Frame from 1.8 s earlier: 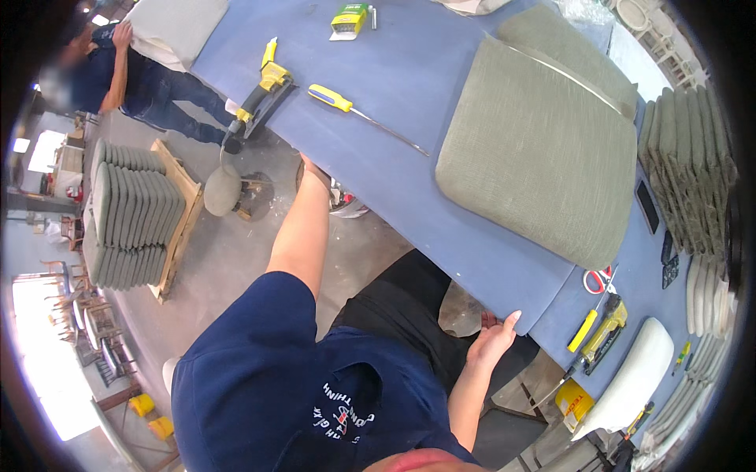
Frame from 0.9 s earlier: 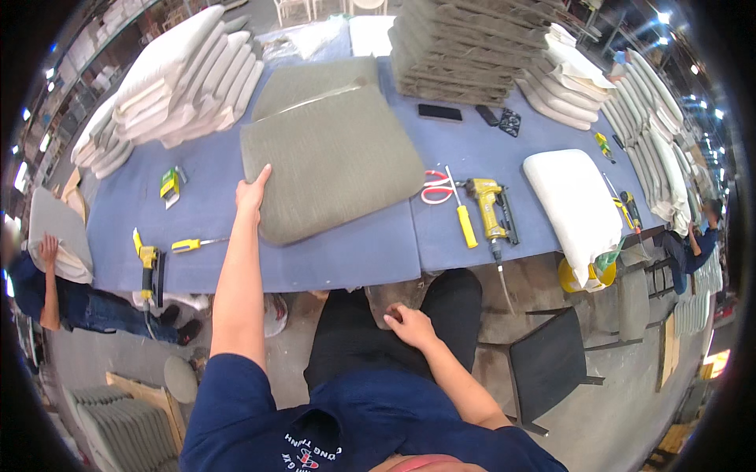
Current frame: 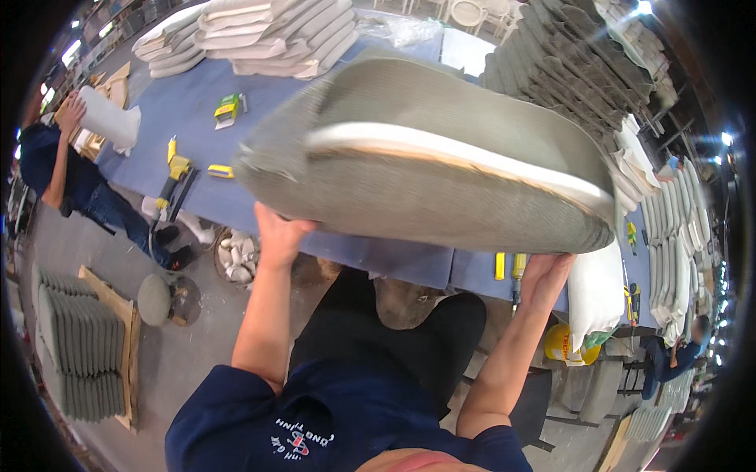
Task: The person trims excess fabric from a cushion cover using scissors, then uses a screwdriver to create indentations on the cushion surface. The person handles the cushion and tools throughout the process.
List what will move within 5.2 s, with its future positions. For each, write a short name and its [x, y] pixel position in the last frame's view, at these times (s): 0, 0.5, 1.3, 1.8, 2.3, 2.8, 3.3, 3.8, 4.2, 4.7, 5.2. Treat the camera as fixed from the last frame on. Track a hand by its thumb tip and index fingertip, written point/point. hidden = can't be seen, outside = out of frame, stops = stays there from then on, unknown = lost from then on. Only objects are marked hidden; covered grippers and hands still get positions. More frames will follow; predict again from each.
grey-green fabric-covered seat cushion: [431, 165] [427, 188] [403, 278] [409, 311] [427, 166] [442, 160] [446, 148] [448, 145] [432, 146] [422, 151] [418, 146]
red and white handled scissors: [490, 214] [490, 214] [490, 214] [490, 214] [490, 214] [490, 214] [490, 214] [503, 219] [510, 220] [502, 230] [506, 280]
left hand: [314, 214]/[286, 175] [207, 178]/[228, 144] [299, 226]/[286, 207] [248, 258]/[246, 224] [321, 211]/[278, 187] [455, 334]/[469, 313] [514, 229]/[496, 202] [497, 239]/[506, 213] [497, 238]/[505, 215] [506, 236]/[509, 214] [485, 296]/[491, 280]
right hand: [570, 249]/[570, 219] [521, 249]/[550, 223] [549, 301]/[553, 283] [532, 315]/[553, 294] [532, 224]/[556, 203] [524, 208]/[551, 193] [528, 196]/[550, 185] [526, 193]/[550, 180] [528, 192]/[551, 180] [529, 214]/[548, 189] [529, 194]/[548, 181]

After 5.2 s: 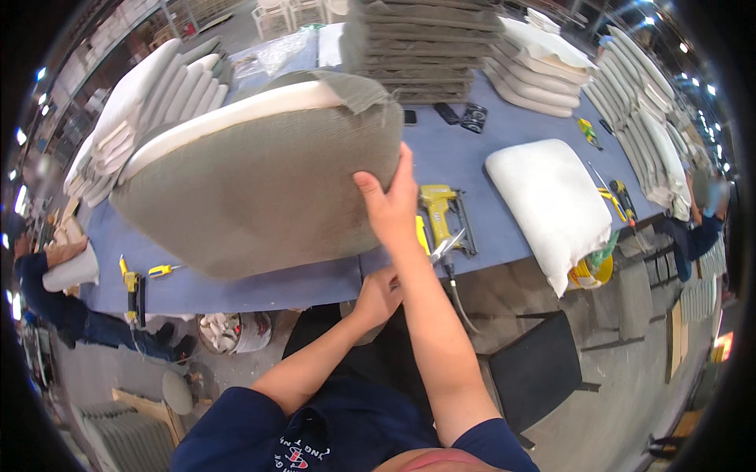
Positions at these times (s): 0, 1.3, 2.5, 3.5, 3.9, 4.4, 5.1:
grey-green fabric-covered seat cushion: [260, 179] [274, 209] [334, 179] [313, 206] [326, 199] [337, 201] [283, 193]
red and white handled scissors: [437, 254] [116, 144] [209, 200] [203, 192] [216, 203] [224, 219] [294, 86]
left hand: [410, 285]/[411, 264] [149, 151]/[129, 144] [193, 223]/[168, 186] [174, 228]/[159, 187] [187, 209]/[187, 184] [181, 230]/[187, 187] [293, 116]/[268, 109]
right hand: [350, 174]/[391, 138] [374, 224]/[424, 171] [388, 128]/[385, 135] [401, 142]/[393, 148] [399, 148]/[394, 152] [399, 159]/[398, 161] [402, 143]/[406, 139]

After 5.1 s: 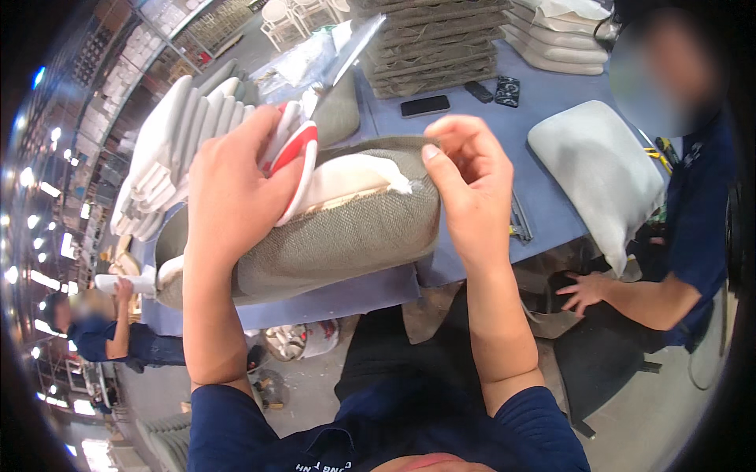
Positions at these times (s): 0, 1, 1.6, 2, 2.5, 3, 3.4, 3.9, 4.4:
grey-green fabric-covered seat cushion: [313, 224] [287, 246] [278, 245] [282, 235] [292, 255] [332, 258] [331, 254] [337, 264] [342, 264]
red and white handled scissors: [310, 106] [300, 121] [308, 117] [298, 114] [298, 137] [298, 191] [282, 292] [273, 294] [281, 291]
left hand: [307, 147]/[281, 143] [295, 165]/[282, 150] [301, 148]/[292, 152] [290, 152]/[285, 137] [295, 184]/[270, 169] [297, 237]/[266, 219] [218, 319]/[210, 291] [220, 332]/[197, 306] [239, 323]/[208, 295]
right hand: [425, 150]/[429, 145] [398, 165]/[410, 160] [404, 156]/[399, 161] [419, 180]/[419, 143] [403, 233]/[387, 226] [409, 233]/[409, 219] [406, 244]/[405, 237] [413, 249]/[414, 245] [418, 245]/[414, 234]

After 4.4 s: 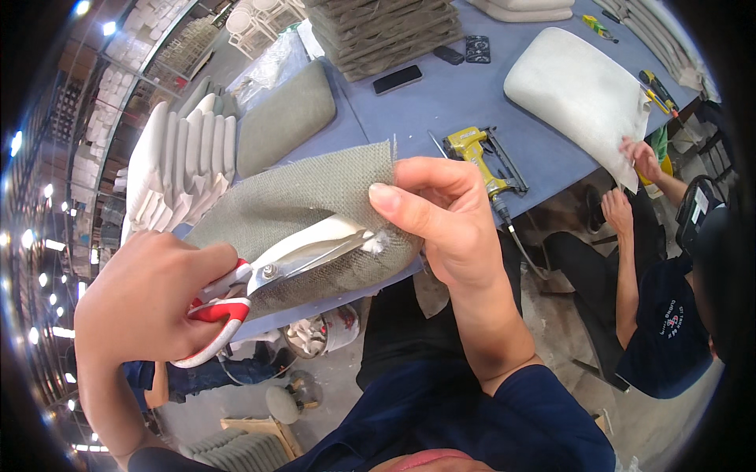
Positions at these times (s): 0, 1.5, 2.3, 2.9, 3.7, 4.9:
grey-green fabric-covered seat cushion: [301, 236] [309, 248] [308, 254] [314, 245] [298, 248] [251, 241]
red and white handled scissors: [260, 277] [283, 241] [254, 255] [254, 250] [252, 253] [236, 132]
left hand: [223, 314]/[193, 292] [231, 278]/[216, 250] [188, 292]/[190, 255] [183, 284]/[180, 261] [180, 292]/[162, 275] [232, 164]/[219, 151]
right hand: [374, 202]/[372, 193] [382, 196]/[379, 185] [381, 163]/[374, 148] [379, 161]/[377, 146] [379, 149]/[377, 132] [411, 146]/[420, 119]

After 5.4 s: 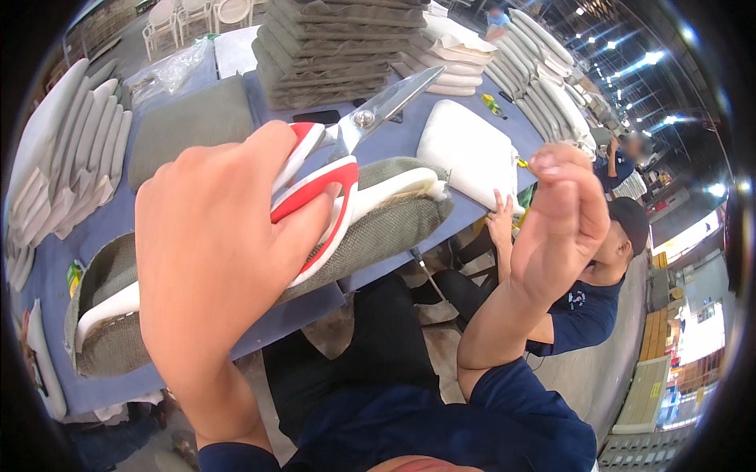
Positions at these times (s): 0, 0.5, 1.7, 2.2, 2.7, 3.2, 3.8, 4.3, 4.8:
grey-green fabric-covered seat cushion: [301, 265] [335, 264] [328, 242] [329, 243] [368, 242] [387, 234] [384, 239] [372, 234] [382, 243]
red and white handled scissors: [348, 136] [352, 154] [330, 135] [331, 138] [279, 133] [316, 291] [296, 273] [310, 255] [327, 269]
left hand: [309, 189]/[276, 170] [307, 212]/[283, 184] [303, 188]/[268, 172] [312, 179]/[271, 166] [311, 200]/[261, 192] [285, 336]/[261, 329] [266, 344]/[239, 307] [278, 310]/[262, 278] [300, 322]/[282, 296]
right hand: [548, 190]/[541, 172] [446, 203]/[459, 187] [436, 191]/[448, 178] [441, 202]/[430, 186] [434, 182]/[432, 175] [439, 172]/[438, 170] [441, 171]/[434, 169] [439, 162]/[434, 158] [447, 170]/[443, 166]

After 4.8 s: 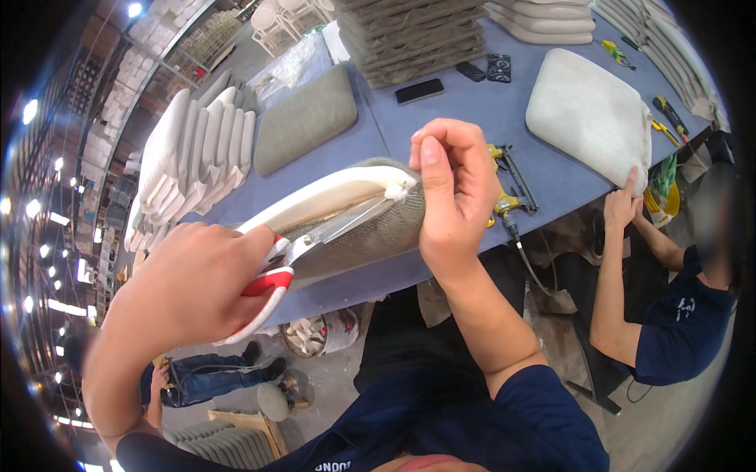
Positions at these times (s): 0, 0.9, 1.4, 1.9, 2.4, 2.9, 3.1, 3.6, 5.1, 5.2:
grey-green fabric-covered seat cushion: [325, 230] [335, 231] [334, 231] [337, 236] [307, 225] [295, 230] [286, 229] [266, 226] [275, 205] [272, 197]
red and white handled scissors: [295, 248] [313, 253] [310, 254] [313, 258] [267, 302] [227, 163] [245, 151] [245, 139] [265, 78] [268, 76]
left hand: [260, 282]/[246, 263] [274, 296]/[253, 279] [269, 301]/[253, 281] [273, 300]/[254, 281] [256, 327]/[230, 325] [251, 178]/[232, 195] [257, 184]/[240, 194] [248, 178]/[234, 180] [276, 112]/[275, 105] [275, 111]/[274, 103]
right hand: [425, 142]/[418, 138] [441, 148]/[411, 141] [447, 146]/[409, 139] [444, 151]/[407, 142] [435, 126]/[410, 119] [418, 137]/[408, 119] [386, 187]/[376, 165] [373, 146]/[387, 133] [447, 305]/[443, 296] [452, 304]/[449, 296]

